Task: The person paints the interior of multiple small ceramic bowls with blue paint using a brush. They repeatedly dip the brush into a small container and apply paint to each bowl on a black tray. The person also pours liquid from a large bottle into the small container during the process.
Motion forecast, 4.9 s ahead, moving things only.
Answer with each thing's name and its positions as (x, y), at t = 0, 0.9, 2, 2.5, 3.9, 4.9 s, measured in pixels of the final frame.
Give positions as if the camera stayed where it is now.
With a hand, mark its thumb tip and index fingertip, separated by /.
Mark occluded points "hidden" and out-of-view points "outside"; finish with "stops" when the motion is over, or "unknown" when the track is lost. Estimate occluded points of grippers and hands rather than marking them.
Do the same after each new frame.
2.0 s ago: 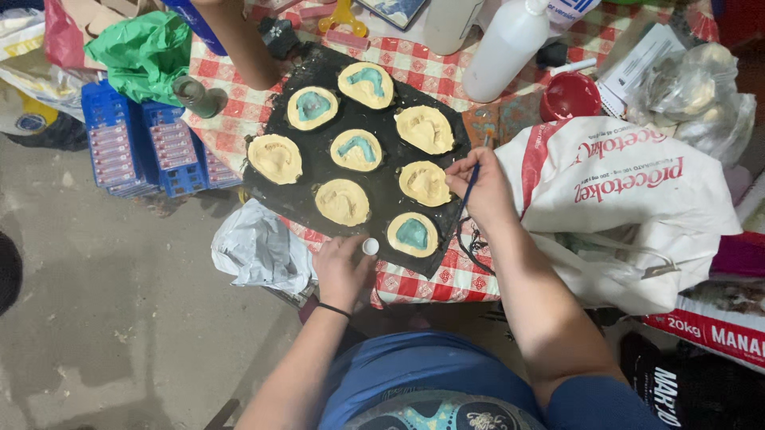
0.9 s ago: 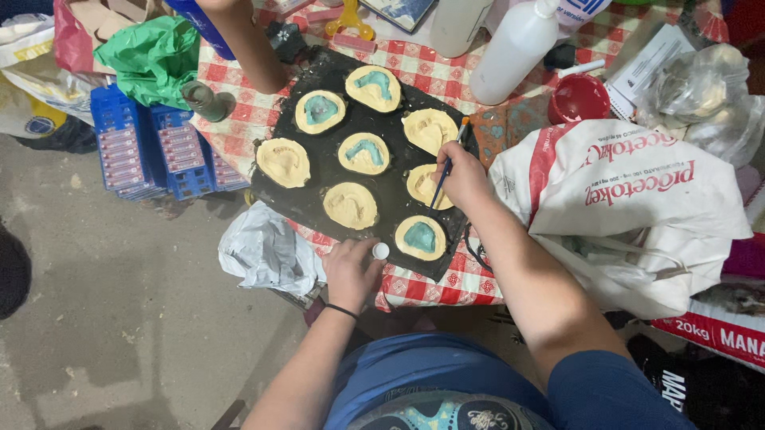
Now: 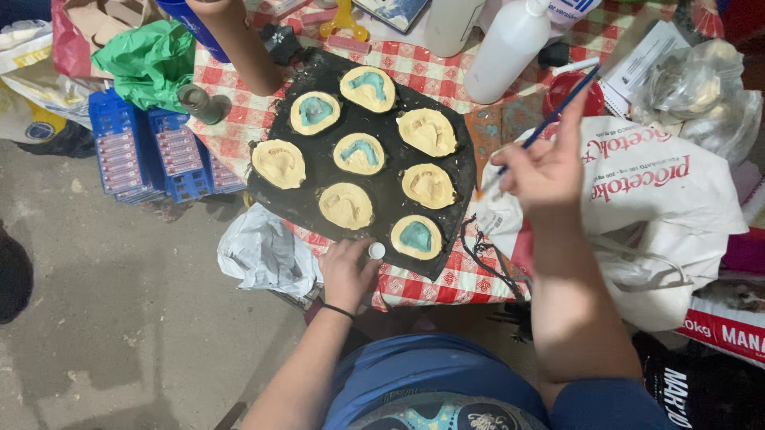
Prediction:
blue-handled paintbrush: (538, 131) (468, 208) (484, 193) (485, 227) (462, 176) (471, 175)
small white bottle cap: (377, 251) (376, 250) (375, 251) (393, 245) (409, 253) (409, 253)
left hand: (380, 260)/(374, 242) (381, 262)/(373, 243) (380, 264)/(374, 243) (405, 258)/(395, 233) (419, 268)/(408, 241) (418, 268)/(407, 242)
right hand: (508, 146)/(588, 93) (448, 196)/(453, 189) (465, 195)/(464, 188) (463, 224)/(460, 217) (445, 176)/(445, 174) (453, 177)/(449, 175)

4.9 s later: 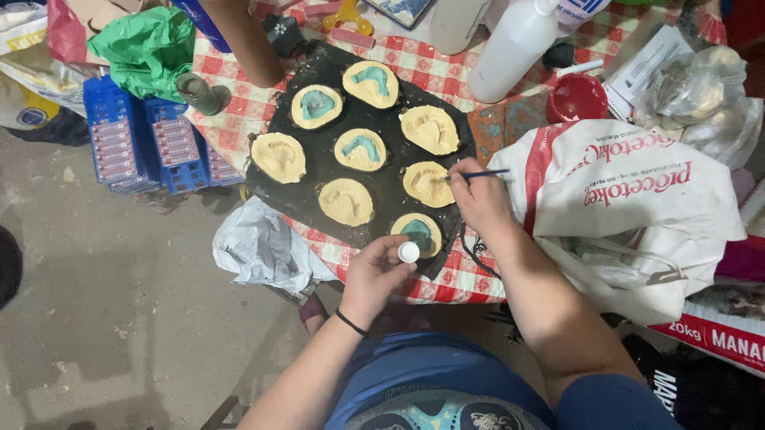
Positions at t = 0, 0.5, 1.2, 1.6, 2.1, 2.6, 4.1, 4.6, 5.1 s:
blue-handled paintbrush: (473, 174) (466, 194) (486, 190) (495, 167) (485, 162) (447, 162) (455, 291) (422, 247) (356, 191)
small white bottle cap: (409, 252) (411, 258) (410, 264) (416, 270) (412, 274) (409, 274) (392, 257) (370, 264) (348, 271)
left hand: (417, 267)/(408, 241) (419, 273)/(411, 246) (419, 280)/(411, 253) (422, 287)/(413, 260) (422, 291)/(413, 265) (416, 291)/(407, 262) (405, 269)/(393, 244) (383, 279)/(367, 253) (358, 284)/(346, 260)
right hand: (456, 176)/(451, 174) (448, 193)/(446, 193) (466, 195)/(462, 195) (473, 174)/(468, 179) (471, 163)/(464, 164) (431, 167)/(428, 170) (423, 276)/(411, 279) (390, 260)/(386, 258) (340, 199)/(344, 203)

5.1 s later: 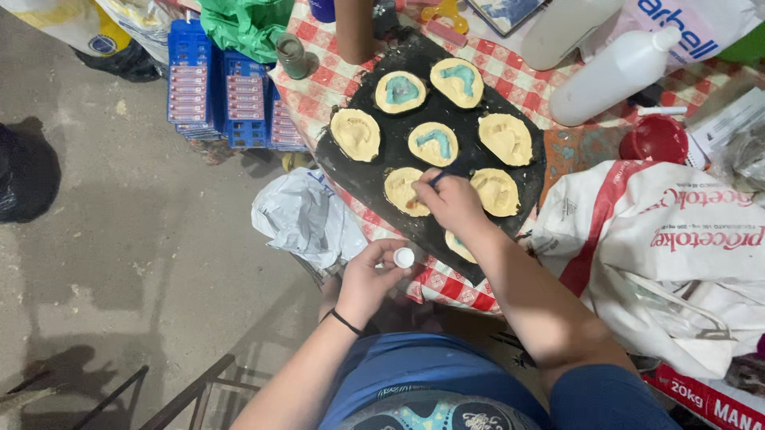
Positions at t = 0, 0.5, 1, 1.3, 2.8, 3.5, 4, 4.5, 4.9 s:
blue-handled paintbrush: (434, 182) (437, 171) (450, 178) (435, 171) (444, 165) (439, 173) (466, 162) (464, 258) (466, 263)
right hand: (417, 186)/(418, 191) (420, 175)/(422, 184) (428, 183)/(430, 186) (420, 170)/(422, 176) (420, 174)/(420, 183) (420, 190)/(426, 195) (440, 168)/(443, 177) (431, 252)/(423, 255) (424, 252)/(423, 261)

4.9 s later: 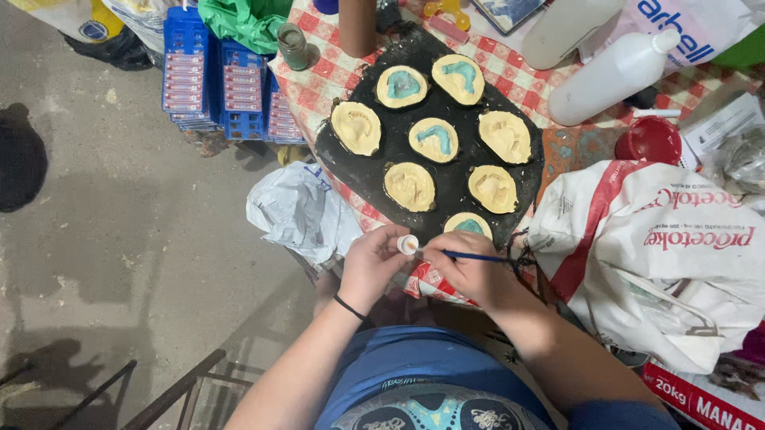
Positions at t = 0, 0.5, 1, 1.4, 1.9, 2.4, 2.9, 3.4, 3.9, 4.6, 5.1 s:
blue-handled paintbrush: (466, 256) (454, 183) (423, 168) (414, 170) (414, 169) (436, 155) (442, 152) (464, 151) (482, 215) (440, 229) (459, 151)
small white bottle cap: (408, 245) (405, 254) (402, 252) (399, 253) (401, 254) (405, 255) (405, 254) (405, 252) (395, 226) (397, 227) (390, 233)
left hand: (415, 258)/(408, 234) (414, 267)/(407, 247) (409, 267)/(403, 246) (406, 269)/(401, 247) (410, 269)/(403, 248) (414, 271)/(407, 248) (413, 268)/(406, 246) (414, 267)/(406, 243) (402, 240)/(392, 213) (405, 236)/(396, 216) (400, 245)/(387, 228)
right hand: (426, 244)/(424, 253) (428, 184)/(424, 192) (412, 179)/(423, 185) (411, 179)/(420, 181) (410, 178)/(420, 179) (423, 156)/(426, 160) (426, 150)/(428, 157) (439, 148)/(437, 157) (439, 210)/(432, 214) (419, 224)/(415, 237) (430, 155)/(430, 163)

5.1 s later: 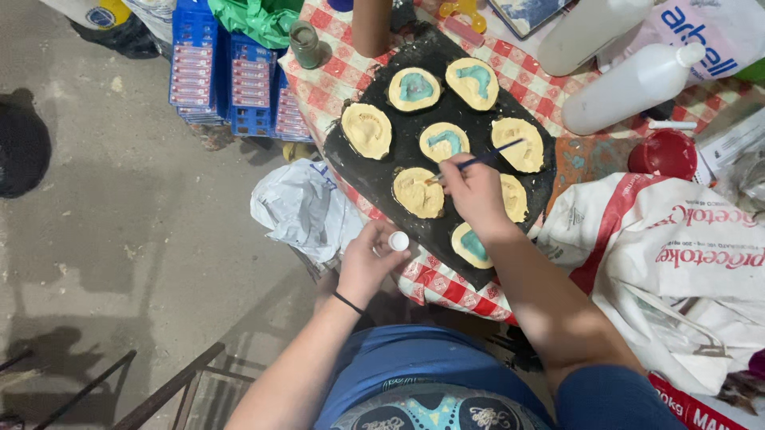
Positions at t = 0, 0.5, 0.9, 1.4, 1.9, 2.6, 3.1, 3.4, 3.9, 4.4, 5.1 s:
blue-handled paintbrush: (472, 161) (443, 165) (455, 162) (506, 140) (641, 101) (637, 152) (646, 222) (676, 249) (688, 297) (682, 304) (682, 307)
small white bottle cap: (398, 241) (398, 245) (403, 249) (400, 249) (416, 232) (458, 209) (485, 244) (494, 259) (505, 281) (504, 291) (509, 289)
large white plastic bottle with blue label: (626, 88) (626, 88) (626, 88) (626, 88) (626, 81) (593, 132) (685, 156) (740, 178) outside outside outside
left hand: (408, 254)/(395, 236) (408, 259)/(395, 238) (414, 264)/(403, 244) (409, 264)/(396, 240) (420, 249)/(415, 226) (468, 231)/(461, 191) (492, 265)/(492, 219) (501, 282)/(498, 236) (502, 306)/(516, 263) (504, 314)/(518, 271) (507, 312)/(520, 270)
right hand: (442, 164)/(441, 172) (422, 168)/(426, 175) (435, 158)/(437, 168) (476, 136)/(471, 140) (633, 69)/(700, 74) (550, 156)/(639, 125) (606, 219)/(599, 203) (646, 236)/(613, 237) (650, 241)/(629, 286) (650, 244)/(626, 292) (646, 244)/(627, 295)

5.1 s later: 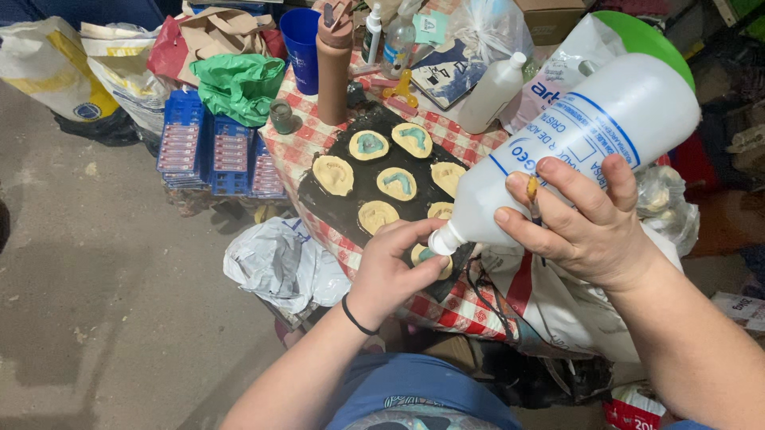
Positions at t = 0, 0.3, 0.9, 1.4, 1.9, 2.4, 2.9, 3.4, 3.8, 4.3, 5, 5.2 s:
blue-handled paintbrush: (537, 215) (538, 214) (540, 212) (541, 212) (542, 211) (551, 202) (563, 196) (554, 192) (566, 132) (527, 142) (430, 254) (425, 256)
small white bottle cap: (441, 242) (443, 241) (446, 239) (448, 238) (451, 236) (455, 233) (457, 228) (457, 219) (413, 229) (374, 229) (375, 231) (375, 239)
large white plastic bottle with blue label: (574, 149) (577, 147) (579, 146) (584, 145) (586, 142) (587, 140) (579, 142) (541, 177) (549, 114) (514, 129) (503, 113) (503, 113)
left hand: (442, 261)/(446, 227) (446, 259)/(447, 226) (449, 257)/(452, 225) (452, 256)/(453, 224) (455, 254)/(458, 221) (456, 251)/(460, 221) (460, 246)/(462, 215) (462, 238)/(459, 204) (418, 244)/(410, 211) (379, 243)/(373, 219) (384, 245)/(372, 219) (384, 251)/(374, 228)
right hand: (513, 187)/(500, 208) (520, 201)/(502, 209) (519, 200)/(505, 206) (516, 213)/(507, 207) (521, 213)/(508, 208) (526, 194)/(515, 200) (555, 187)/(532, 187) (515, 211)/(534, 166) (518, 122)/(580, 89) (502, 133)/(545, 123) (405, 247)/(396, 240) (401, 250)/(391, 246)

